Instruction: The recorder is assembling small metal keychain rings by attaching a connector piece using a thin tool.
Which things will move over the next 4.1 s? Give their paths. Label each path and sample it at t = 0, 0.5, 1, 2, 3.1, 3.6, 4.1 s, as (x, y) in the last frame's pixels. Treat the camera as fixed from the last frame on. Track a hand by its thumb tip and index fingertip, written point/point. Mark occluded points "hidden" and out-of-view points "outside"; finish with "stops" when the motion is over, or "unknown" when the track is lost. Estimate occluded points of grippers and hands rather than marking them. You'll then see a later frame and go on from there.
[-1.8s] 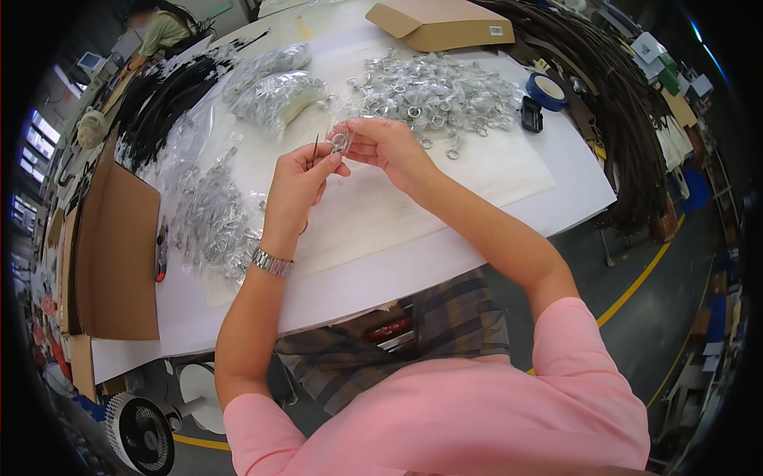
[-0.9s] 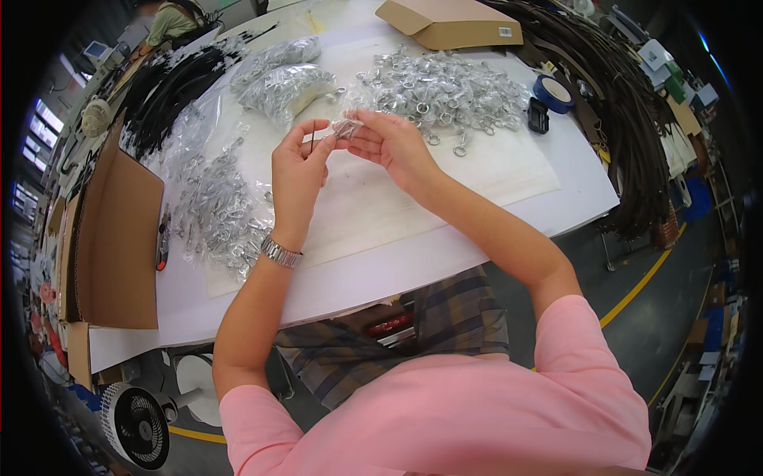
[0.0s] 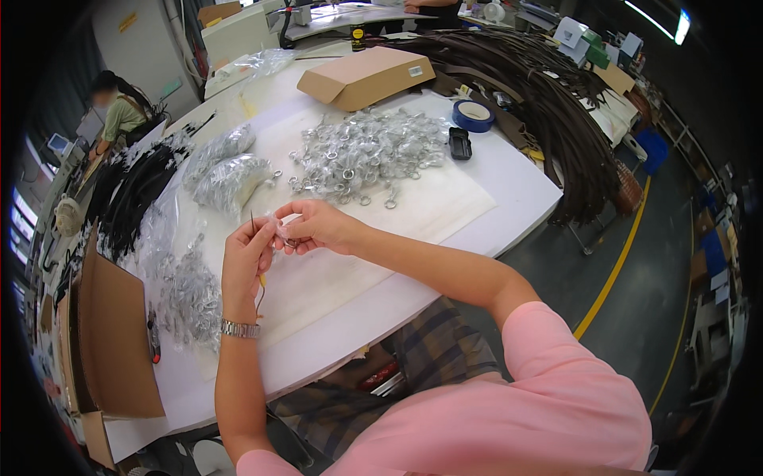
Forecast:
thin awl with yellow handle: (256, 248) (255, 229) (241, 250) (279, 221) (263, 225) (251, 225) (210, 217)
metal swivel clasp in clear wrap: (286, 236) (267, 228) (262, 228) (278, 221) (272, 222) hidden hidden
left hand: (270, 221)/(277, 224) (272, 225)/(272, 225) (235, 219)/(242, 215) (273, 226)/(279, 213) (268, 227)/(272, 215) (259, 225)/(266, 217) (217, 217)/(227, 208)
right hand: (280, 226)/(276, 219) (281, 234)/(283, 237) (280, 225)/(282, 226) (282, 223)/(288, 239) (277, 222)/(282, 240) (294, 183)/(286, 190) (279, 254)/(272, 241)

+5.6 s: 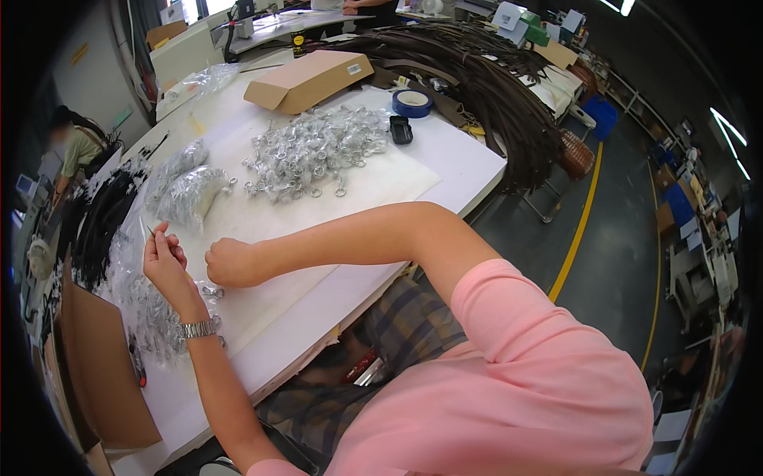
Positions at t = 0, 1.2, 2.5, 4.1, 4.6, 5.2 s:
thin awl with yellow handle: (151, 233) (213, 232) stops
metal swivel clasp in clear wrap: (212, 287) (240, 238) (234, 234) stops
left hand: (159, 229)/(166, 220) (230, 232)/(229, 241) (231, 227)/(236, 238) (229, 229)/(233, 247) (227, 228)/(233, 246) (221, 225)/(229, 249)
right hand: (230, 275)/(230, 271) (241, 246)/(244, 246) (240, 236)/(250, 246) stops

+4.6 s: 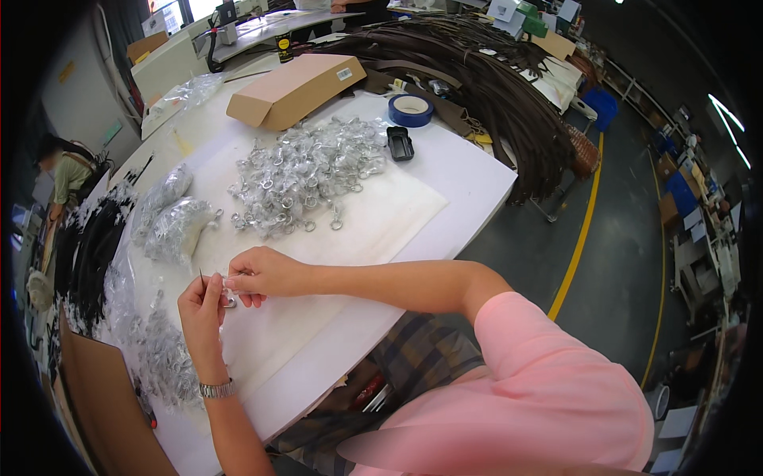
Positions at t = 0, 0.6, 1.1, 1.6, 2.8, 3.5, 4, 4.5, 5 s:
thin awl with yellow handle: (204, 283) (202, 284) (201, 285) (203, 286) (209, 287) (204, 282) (203, 291) (219, 273) (220, 277)
metal swivel clasp in clear wrap: (225, 284) (225, 281) (229, 278) (225, 286) (234, 288) (234, 284) (250, 291) (240, 265) (237, 258)
left hand: (216, 273)/(225, 291) (209, 271)/(220, 296) (213, 273)/(222, 297) (213, 272)/(221, 293) (223, 281)/(224, 292) (226, 280)/(226, 289) (218, 275)/(224, 280) (233, 263)/(239, 262) (237, 264)/(243, 260)
right hand: (230, 283)/(242, 293) (229, 286)/(237, 290) (229, 286)/(235, 291) (231, 287)/(241, 299) (236, 294)/(245, 301) (236, 292)/(246, 300) (235, 278)/(241, 291) (233, 244)/(224, 253) (233, 239)/(228, 253)

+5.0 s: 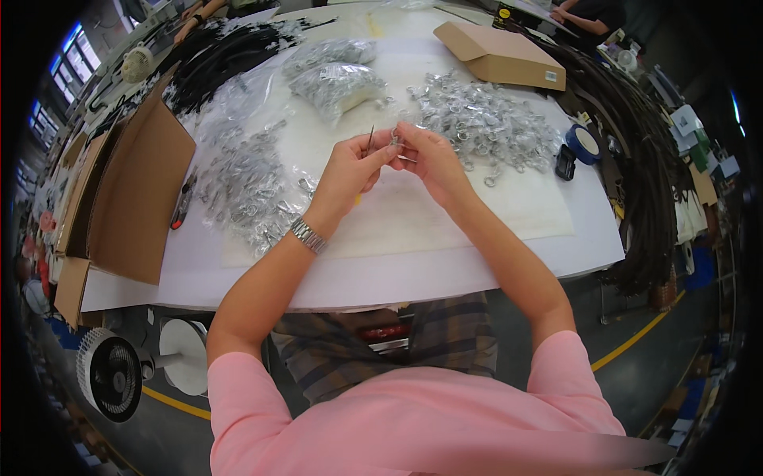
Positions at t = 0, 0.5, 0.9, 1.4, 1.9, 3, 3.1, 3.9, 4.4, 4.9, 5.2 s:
thin awl with yellow handle: (367, 145) (367, 141) (353, 139) (350, 135) (360, 143) (350, 141) (351, 139) (377, 146) (357, 171) (368, 149) (319, 118)
metal swivel clasp in clear wrap: (396, 142) (392, 138) (382, 131) (386, 134) (390, 136) (367, 153) (368, 147) (380, 145) (380, 148) (381, 147) hidden
left hand: (394, 145)/(397, 147) (395, 152)/(396, 153) (386, 141)/(387, 143) (376, 135)/(382, 135) (382, 140)/(380, 128) (370, 145)/(368, 149) (372, 145)/(373, 148) (380, 150)/(395, 143) (381, 151)/(397, 145) (379, 144)/(390, 132) (337, 118)/(345, 118)
right hand: (406, 124)/(389, 132) (415, 119)/(394, 124) (418, 119)/(397, 122) (423, 116)/(400, 117) (410, 124)/(390, 122) (378, 160)/(378, 171) (382, 159)/(384, 165) (390, 147)/(394, 165) (391, 146)/(392, 165) (389, 148)/(384, 161) (460, 118)/(443, 111)

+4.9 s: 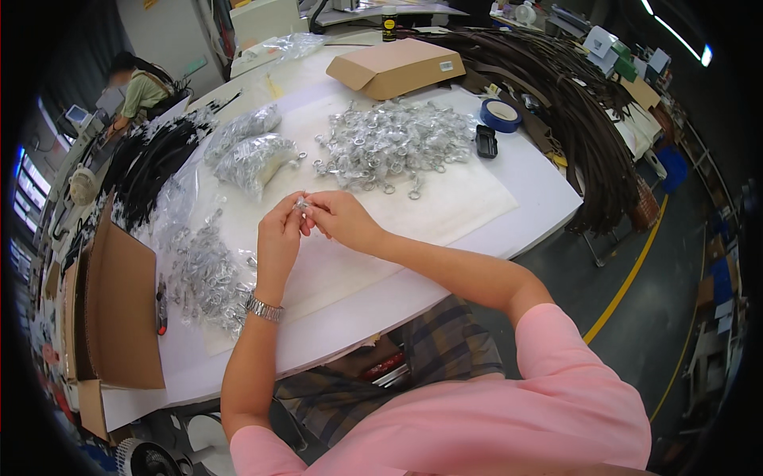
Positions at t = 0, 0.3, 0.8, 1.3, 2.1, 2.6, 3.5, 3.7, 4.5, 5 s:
thin awl with yellow handle: (293, 212) (242, 201) (210, 200) (210, 196) (259, 206) (279, 212) (293, 221) (280, 223) (285, 208) (269, 201)
metal swivel clasp in clear wrap: hidden hidden (259, 263) (258, 248) (295, 204) (302, 201) (305, 200) (295, 209) (303, 200) (295, 201)
left hand: (300, 204)/(307, 189) (257, 195)/(265, 192) (218, 194)/(227, 190) (217, 191)/(227, 188) (277, 209)/(278, 211) (296, 209)/(299, 213) (305, 206)/(314, 210) (299, 210)/(306, 212) (303, 206)/(306, 204) (288, 199)/(292, 196)
right hand: (309, 204)/(311, 217) (360, 150)/(346, 150) (271, 246)/(271, 229) (284, 241)/(285, 236) (303, 206)/(302, 203) (307, 197)/(304, 197) (310, 180)/(306, 186) (305, 176)/(299, 183) (317, 178)/(305, 184) (324, 170)/(312, 176)

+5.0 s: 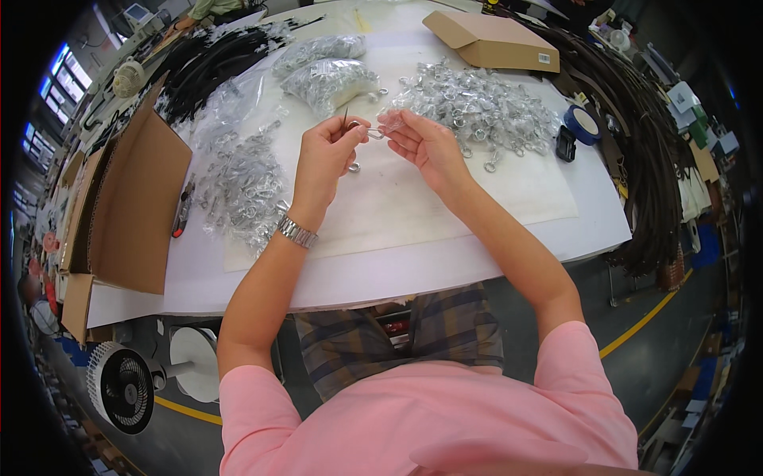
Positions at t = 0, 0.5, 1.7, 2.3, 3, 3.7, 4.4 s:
thin awl with yellow handle: (343, 123) (342, 125) (354, 125) (322, 144) (379, 131) (320, 105) (253, 94)
left hand: (365, 127)/(369, 125) (364, 124)/(365, 121) (368, 129)/(364, 137) (337, 114)/(344, 115) (381, 137)/(395, 135) (330, 109)/(342, 105) (255, 99)/(269, 94)
right hand: (410, 110)/(394, 113) (409, 110)/(390, 111) (376, 141)/(369, 144) (378, 134)/(372, 146) (387, 133)/(384, 151) (439, 95)/(429, 93) (303, 206)/(309, 196)

